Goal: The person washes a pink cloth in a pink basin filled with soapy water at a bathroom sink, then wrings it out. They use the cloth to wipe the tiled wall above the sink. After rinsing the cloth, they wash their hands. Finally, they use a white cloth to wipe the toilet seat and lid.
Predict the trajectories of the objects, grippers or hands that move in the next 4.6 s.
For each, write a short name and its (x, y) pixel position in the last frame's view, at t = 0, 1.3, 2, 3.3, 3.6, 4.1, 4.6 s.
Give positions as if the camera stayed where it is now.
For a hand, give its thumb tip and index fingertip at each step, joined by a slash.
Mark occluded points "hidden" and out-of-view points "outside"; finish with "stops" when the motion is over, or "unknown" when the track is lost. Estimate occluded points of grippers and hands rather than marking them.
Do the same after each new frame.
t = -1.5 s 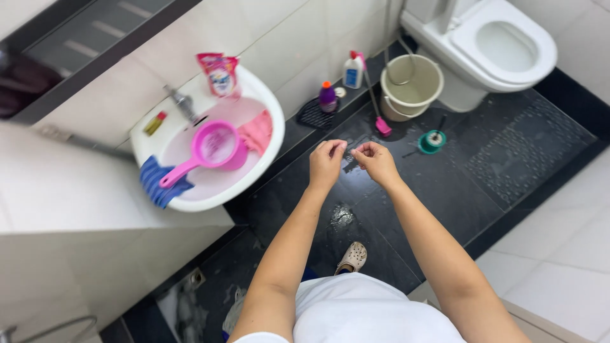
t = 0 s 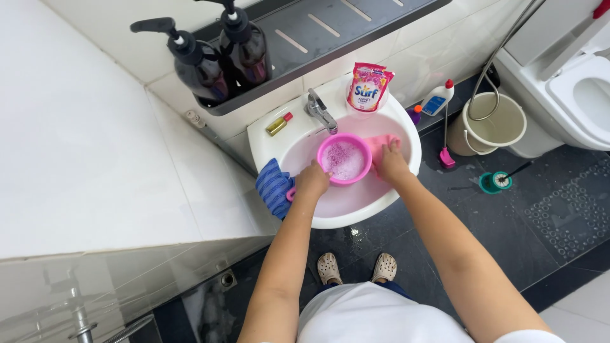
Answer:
pink cloth: (381, 150) (384, 158) (390, 156) (416, 122) (414, 121) (421, 124) (411, 153)
left hand: (331, 174)/(315, 166) (377, 142)/(369, 144) (393, 142)/(391, 139) (397, 124)/(390, 116) (395, 120)/(387, 117) (390, 122)/(381, 114) (389, 172)/(393, 156)
right hand: (373, 166)/(385, 142) (402, 147)/(396, 143) (389, 142)/(377, 142) (425, 113)/(423, 112) (426, 112)/(429, 111) (431, 113)/(426, 115) (409, 147)/(407, 138)

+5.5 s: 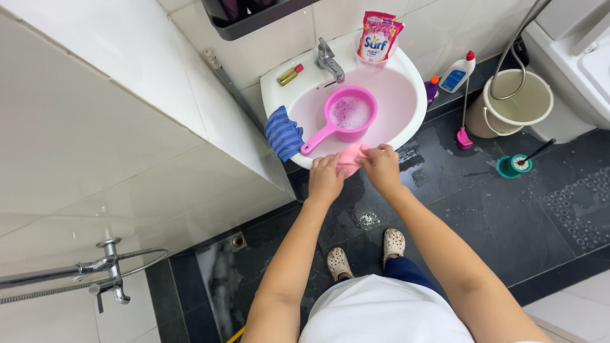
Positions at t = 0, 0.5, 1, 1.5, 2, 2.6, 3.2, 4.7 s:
pink cloth: (351, 158) (381, 130) (367, 120) (341, 120) (366, 113) (369, 115) (410, 72) (355, 113)
pink plastic dipper basin: (350, 112) (346, 115) (332, 112) (286, 84) (291, 63) (295, 60) (289, 61) (289, 61)
left hand: (344, 170)/(338, 154) (332, 135)/(321, 122) (332, 138)/(322, 139) (293, 109)/(279, 113) (291, 87)/(280, 85) (295, 84)/(273, 73) (408, 65)/(399, 55) (332, 89)/(342, 89)
right hand: (357, 160)/(363, 152) (392, 126)/(396, 128) (373, 114)/(374, 109) (349, 115)/(350, 109) (372, 103)/(375, 96) (377, 100)/(376, 96) (426, 65)/(419, 60) (358, 97)/(353, 108)

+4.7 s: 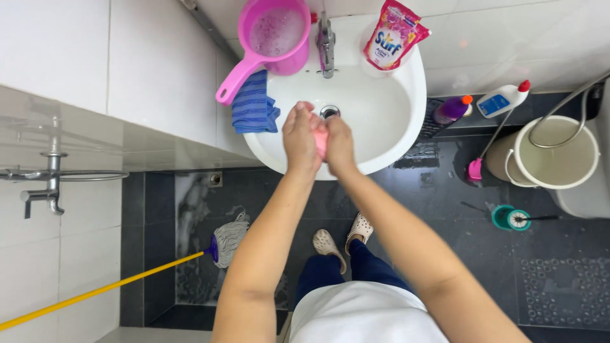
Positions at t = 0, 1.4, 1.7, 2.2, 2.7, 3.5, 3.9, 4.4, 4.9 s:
pink cloth: (320, 140) (276, 149) (298, 143) (360, 140) (417, 142) (402, 154) (418, 140) (412, 145) (469, 148)
left hand: (299, 104)/(311, 107) (248, 122)/(259, 125) (281, 125)/(282, 117) (354, 131)/(343, 123) (406, 147)/(398, 147) (408, 99)/(406, 100) (393, 113)/(396, 91) (389, 117)/(384, 105) (415, 113)/(411, 98)
right hand: (334, 120)/(323, 130) (287, 129)/(281, 136) (312, 124)/(300, 130) (377, 131)/(384, 129) (456, 127)/(463, 128) (446, 155)/(417, 145) (454, 153)/(479, 141) (469, 148)/(502, 121) (529, 148)/(534, 123)

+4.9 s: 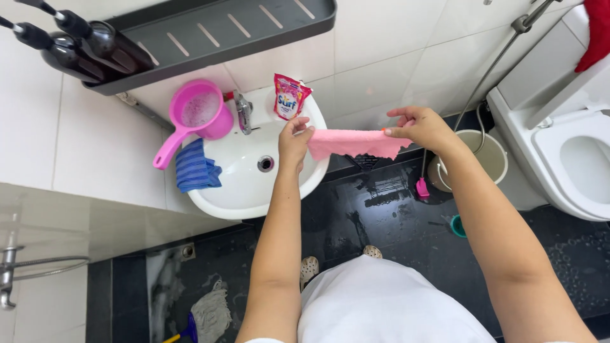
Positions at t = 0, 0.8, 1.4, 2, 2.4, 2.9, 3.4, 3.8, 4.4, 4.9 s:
pink cloth: (356, 144) (428, 147) (404, 131) (416, 48) outside outside outside outside outside (405, 10)
left hand: (313, 129)/(308, 120) (395, 143)/(390, 140) (395, 122)/(398, 115) (403, 46)/(401, 45) (405, 7)/outside outside outside outside outside (395, 36)/(394, 7)
right hand: (387, 132)/(390, 116) (452, 123)/(456, 119) (416, 128)/(411, 109) (438, 56)/(426, 52) outside outside outside outside outside (413, 30)/outside

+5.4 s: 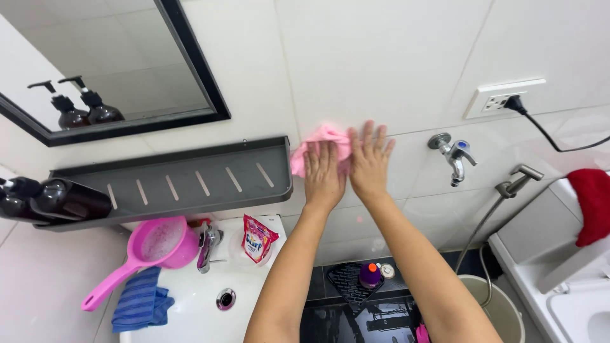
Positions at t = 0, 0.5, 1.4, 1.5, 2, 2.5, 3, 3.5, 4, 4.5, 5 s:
pink cloth: (322, 150) (332, 189) (378, 177) (367, 172) (298, 196) (374, 193) (328, 209) (379, 183) (397, 181) (348, 241) (180, 337)
left hand: (344, 169)/(330, 141) (334, 207)/(331, 185) (367, 197)/(375, 177) (360, 190)/(366, 170) (310, 203)/(290, 192) (379, 204)/(383, 189) (330, 220)/(327, 206) (379, 196)/(384, 179) (395, 193)/(401, 178) (342, 264)/(350, 245) (181, 335)/(184, 317)
right hand: (353, 155)/(350, 130) (340, 200)/(332, 185) (386, 195)/(382, 176) (375, 189)/(368, 171) (303, 213)/(290, 201) (388, 210)/(386, 192) (337, 224)/(330, 209) (389, 199)/(387, 182) (416, 210)/(409, 189) (347, 253)/(356, 217) (222, 307)/(226, 288)

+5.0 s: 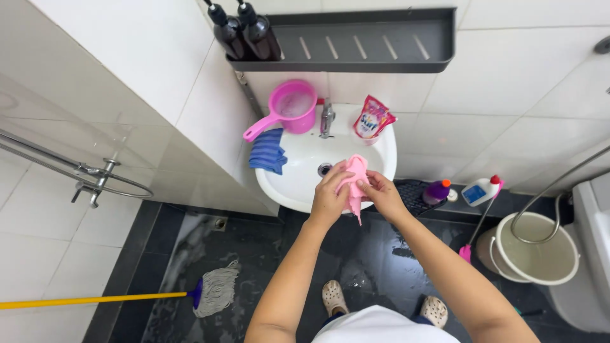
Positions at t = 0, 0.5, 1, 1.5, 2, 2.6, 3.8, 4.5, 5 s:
pink cloth: (355, 183) (350, 151) (343, 124) (338, 101) (326, 99) stops
chrome faucet lever: (328, 111) (328, 111) (328, 111) (328, 111) (318, 102) (323, 101) stops
left hand: (346, 185)/(351, 173) (346, 163)/(339, 145) (341, 144)/(334, 128) (342, 132)/(347, 119) (320, 145)/(324, 148) (330, 139)/(334, 144) (326, 136)/(330, 139) (343, 154)/(344, 148) (321, 147)/(325, 145)
right hand: (360, 182)/(357, 173) (359, 157)/(356, 152) (373, 137)/(389, 128) (376, 128)/(388, 124) (315, 115)/(316, 108) (335, 127)/(335, 131) (332, 161)/(324, 161) (354, 159)/(351, 157) (326, 117)/(327, 107)

